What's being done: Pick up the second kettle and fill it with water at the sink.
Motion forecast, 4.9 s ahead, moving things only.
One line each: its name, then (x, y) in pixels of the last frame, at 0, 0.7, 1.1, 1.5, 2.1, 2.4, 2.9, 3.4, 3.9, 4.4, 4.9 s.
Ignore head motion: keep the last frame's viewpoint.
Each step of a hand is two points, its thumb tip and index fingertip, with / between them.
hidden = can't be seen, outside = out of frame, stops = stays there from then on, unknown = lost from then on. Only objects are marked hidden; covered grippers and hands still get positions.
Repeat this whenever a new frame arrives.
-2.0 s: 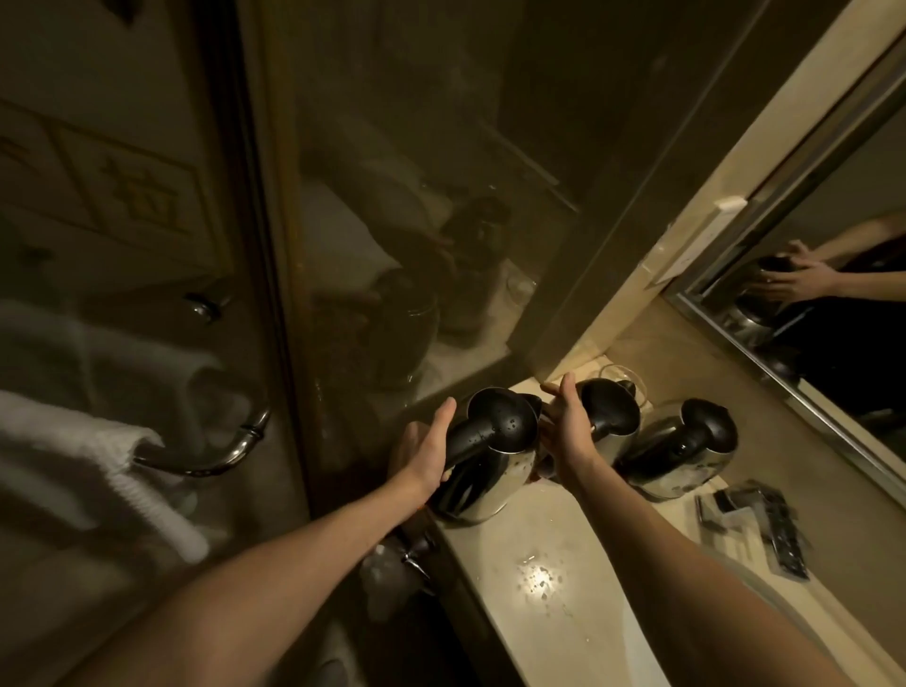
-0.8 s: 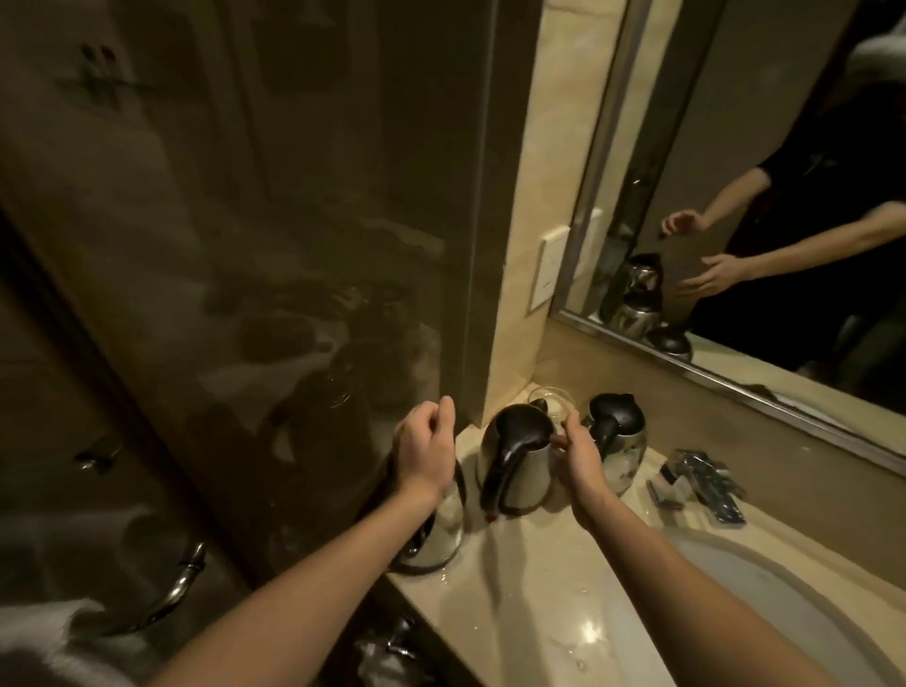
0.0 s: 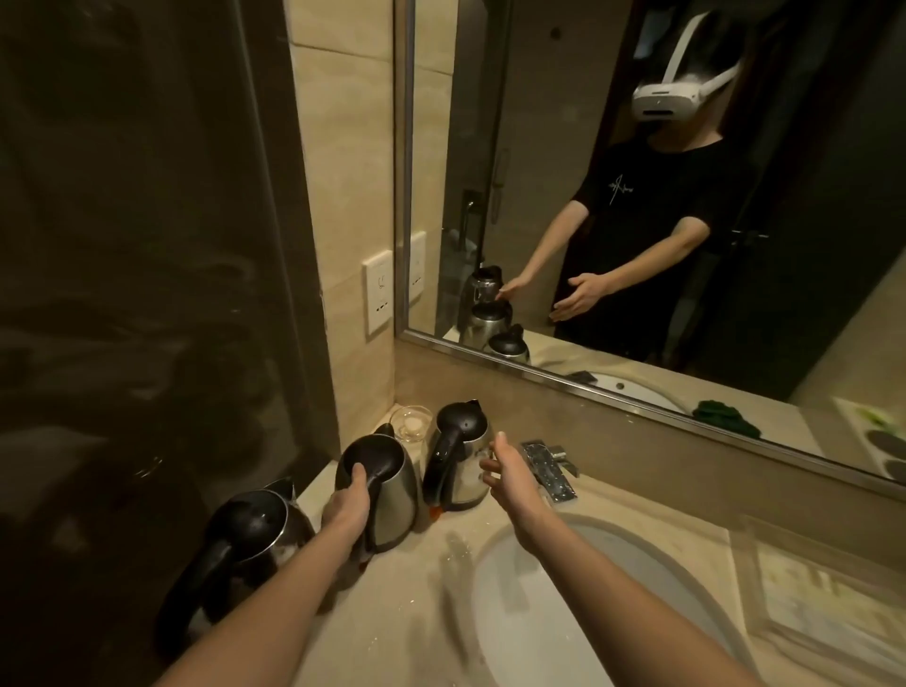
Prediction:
brushed steel kettle with black lid and handle: (379, 493) (397, 546) (431, 580) (459, 581) (521, 597) (551, 599) (564, 594) (564, 565) (561, 555) (569, 552) (563, 546)
left hand: (356, 464)/(349, 498) (383, 544)/(398, 577) (415, 571)/(423, 613) (437, 544)/(431, 599) (486, 522)/(483, 577) (508, 524)/(517, 587) (506, 525)/(534, 593) (503, 512)/(524, 576) (500, 509)/(529, 562) (508, 509)/(535, 563) (501, 503)/(534, 547)
right hand: (500, 433)/(488, 442) (467, 481)/(463, 484) (497, 512)/(500, 519) (545, 526)/(545, 534) (604, 519)/(591, 533) (623, 512)/(597, 530) (614, 507)/(591, 528) (597, 470)/(572, 480) (594, 466)/(572, 475) (600, 466)/(579, 478) (595, 462)/(570, 473)

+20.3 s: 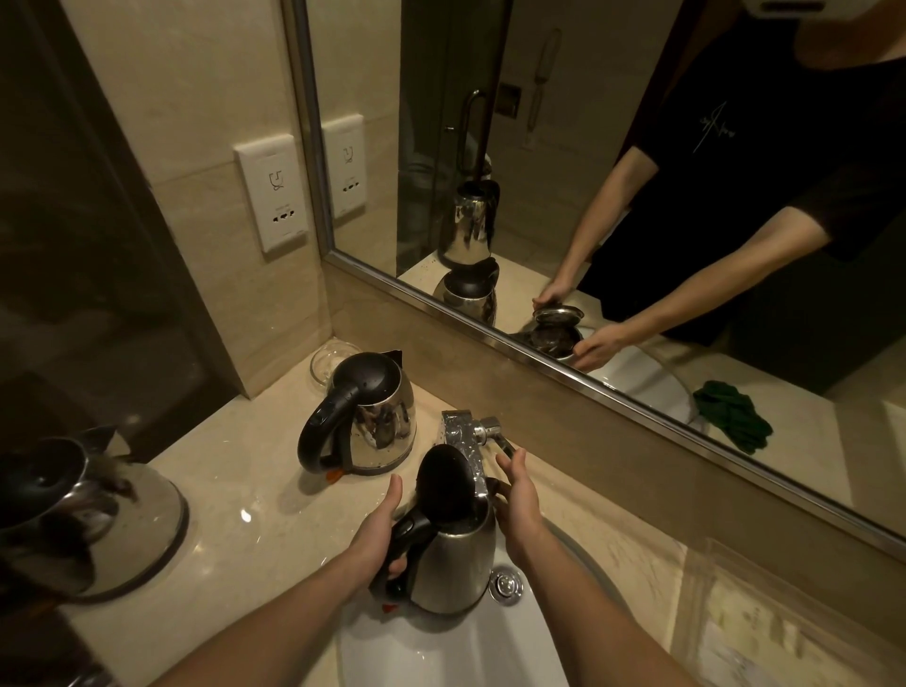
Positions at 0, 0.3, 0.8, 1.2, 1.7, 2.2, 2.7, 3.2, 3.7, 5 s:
right hand: (516, 448)/(489, 455) (517, 448)/(491, 455) (517, 449)/(489, 456) (516, 448)/(488, 455) (516, 448)/(488, 455) (519, 449)/(492, 456) (519, 449)/(508, 459) (516, 443)/(506, 459) (521, 447)/(508, 465) (520, 449)/(510, 466)

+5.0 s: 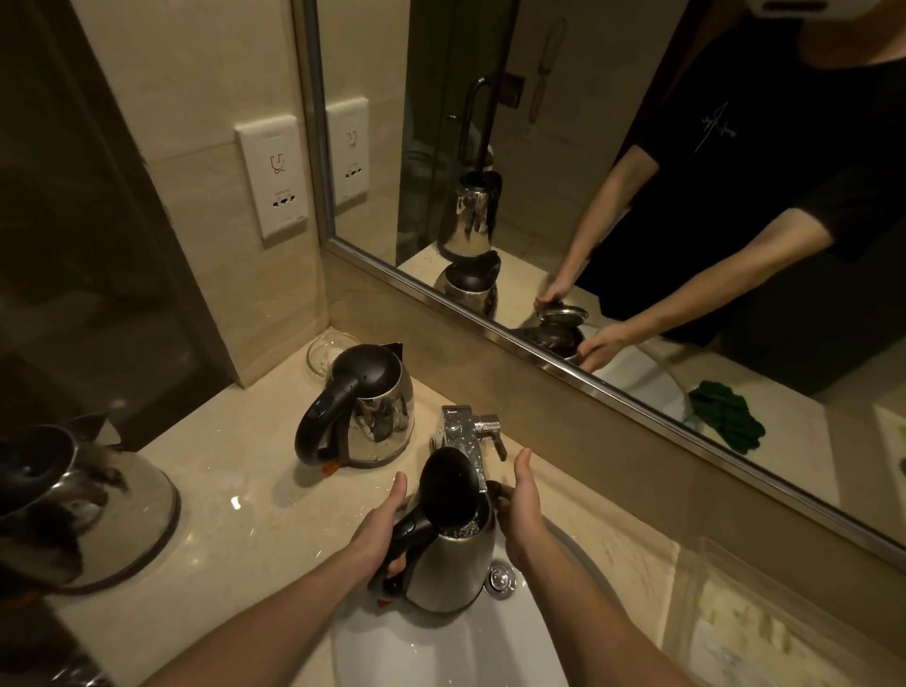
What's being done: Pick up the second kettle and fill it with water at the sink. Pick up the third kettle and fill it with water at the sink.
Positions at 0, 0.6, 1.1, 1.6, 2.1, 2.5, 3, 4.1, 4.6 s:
brushed steel kettle with black lid and handle: (447, 547) (443, 593) (408, 621) (289, 624) (173, 570) (151, 541) (153, 522) (127, 534) (127, 534)
left hand: (405, 475)/(429, 526) (403, 505)/(418, 584) (368, 510)/(375, 560) (268, 500)/(303, 549) (127, 485)/(119, 583) (83, 478)/(152, 553) (108, 477)/(146, 551) (188, 395)/(191, 453) (285, 382)/(304, 415)
right hand: (521, 446)/(508, 462) (501, 499)/(510, 489) (427, 557)/(464, 500) (320, 531)/(376, 474) (252, 491)/(270, 433) (211, 458)/(214, 414) (222, 388)/(222, 397) (296, 373)/(292, 386) (393, 381)/(383, 384)

